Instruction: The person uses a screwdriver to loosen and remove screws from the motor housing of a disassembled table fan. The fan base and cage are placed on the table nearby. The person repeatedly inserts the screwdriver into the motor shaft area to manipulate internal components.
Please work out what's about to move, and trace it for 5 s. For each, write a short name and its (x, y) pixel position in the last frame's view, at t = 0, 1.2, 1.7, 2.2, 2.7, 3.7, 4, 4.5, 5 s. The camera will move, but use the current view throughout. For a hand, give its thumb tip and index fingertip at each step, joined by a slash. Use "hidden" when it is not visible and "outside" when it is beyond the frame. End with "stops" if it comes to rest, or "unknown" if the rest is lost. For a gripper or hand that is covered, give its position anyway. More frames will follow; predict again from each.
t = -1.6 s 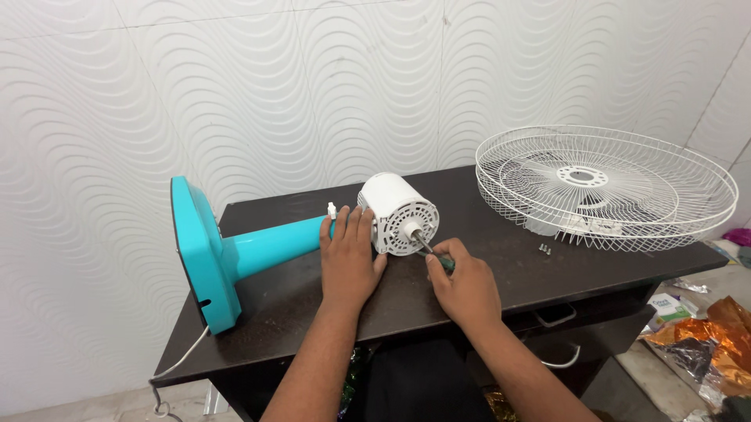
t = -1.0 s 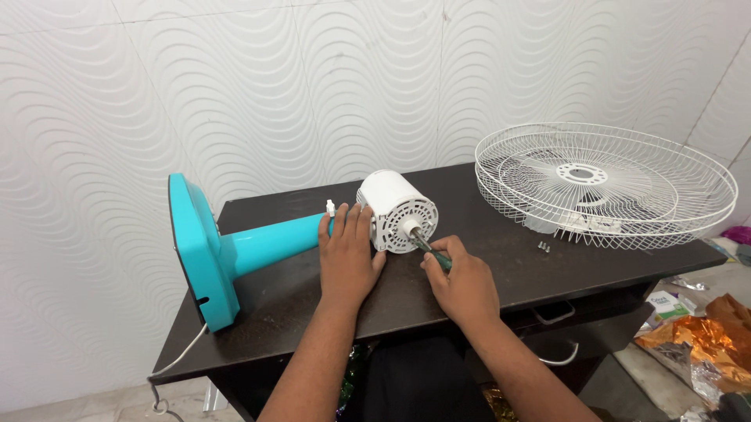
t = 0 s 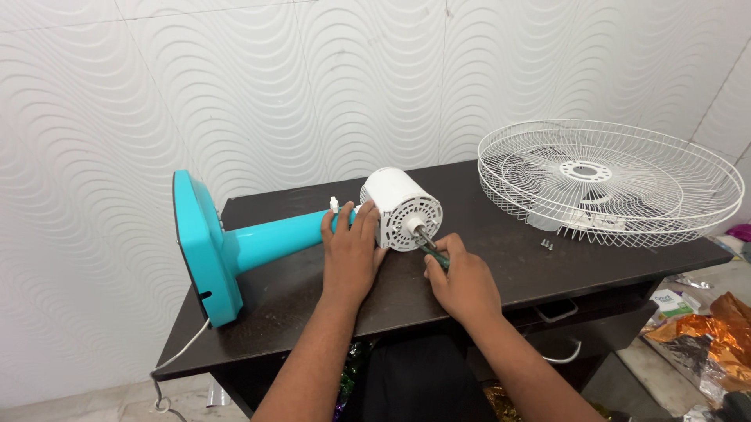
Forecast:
green-handled screwdriver: (435, 253) (441, 250) (444, 250) (448, 250) (447, 250) (452, 251) stops
left hand: (384, 249)/(376, 211) (388, 250)/(386, 203) (390, 249)/(383, 202) (391, 248)/(381, 200) (392, 248)/(382, 200) (400, 250)/(394, 204) stops
right hand: (430, 258)/(438, 255) (429, 250)/(440, 253) (435, 250)/(444, 250) (437, 247)/(445, 250) (435, 248)/(445, 251) (446, 248)/(453, 264) (443, 255)/(455, 258) (446, 255)/(452, 265) (446, 256)/(450, 257)

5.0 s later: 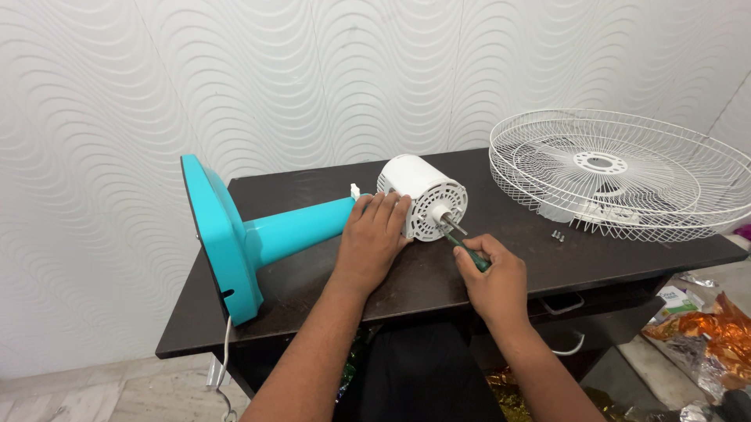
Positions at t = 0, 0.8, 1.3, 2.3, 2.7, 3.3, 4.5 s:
left hand: (409, 240)/(407, 196) (402, 235)/(407, 191) (411, 244)/(409, 185) (397, 225)/(412, 187) (397, 222)/(410, 187) (398, 221)/(410, 190) (396, 229)/(410, 190)

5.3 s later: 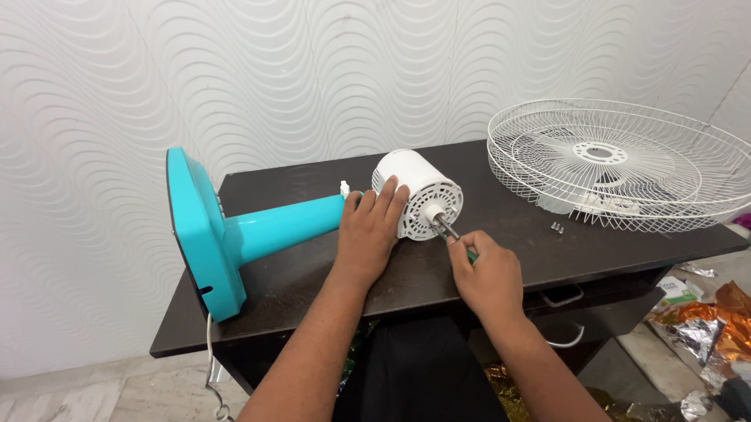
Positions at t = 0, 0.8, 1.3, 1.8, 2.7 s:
left hand: (392, 221)/(404, 186) (402, 239)/(406, 185) (408, 243)/(408, 186) stops

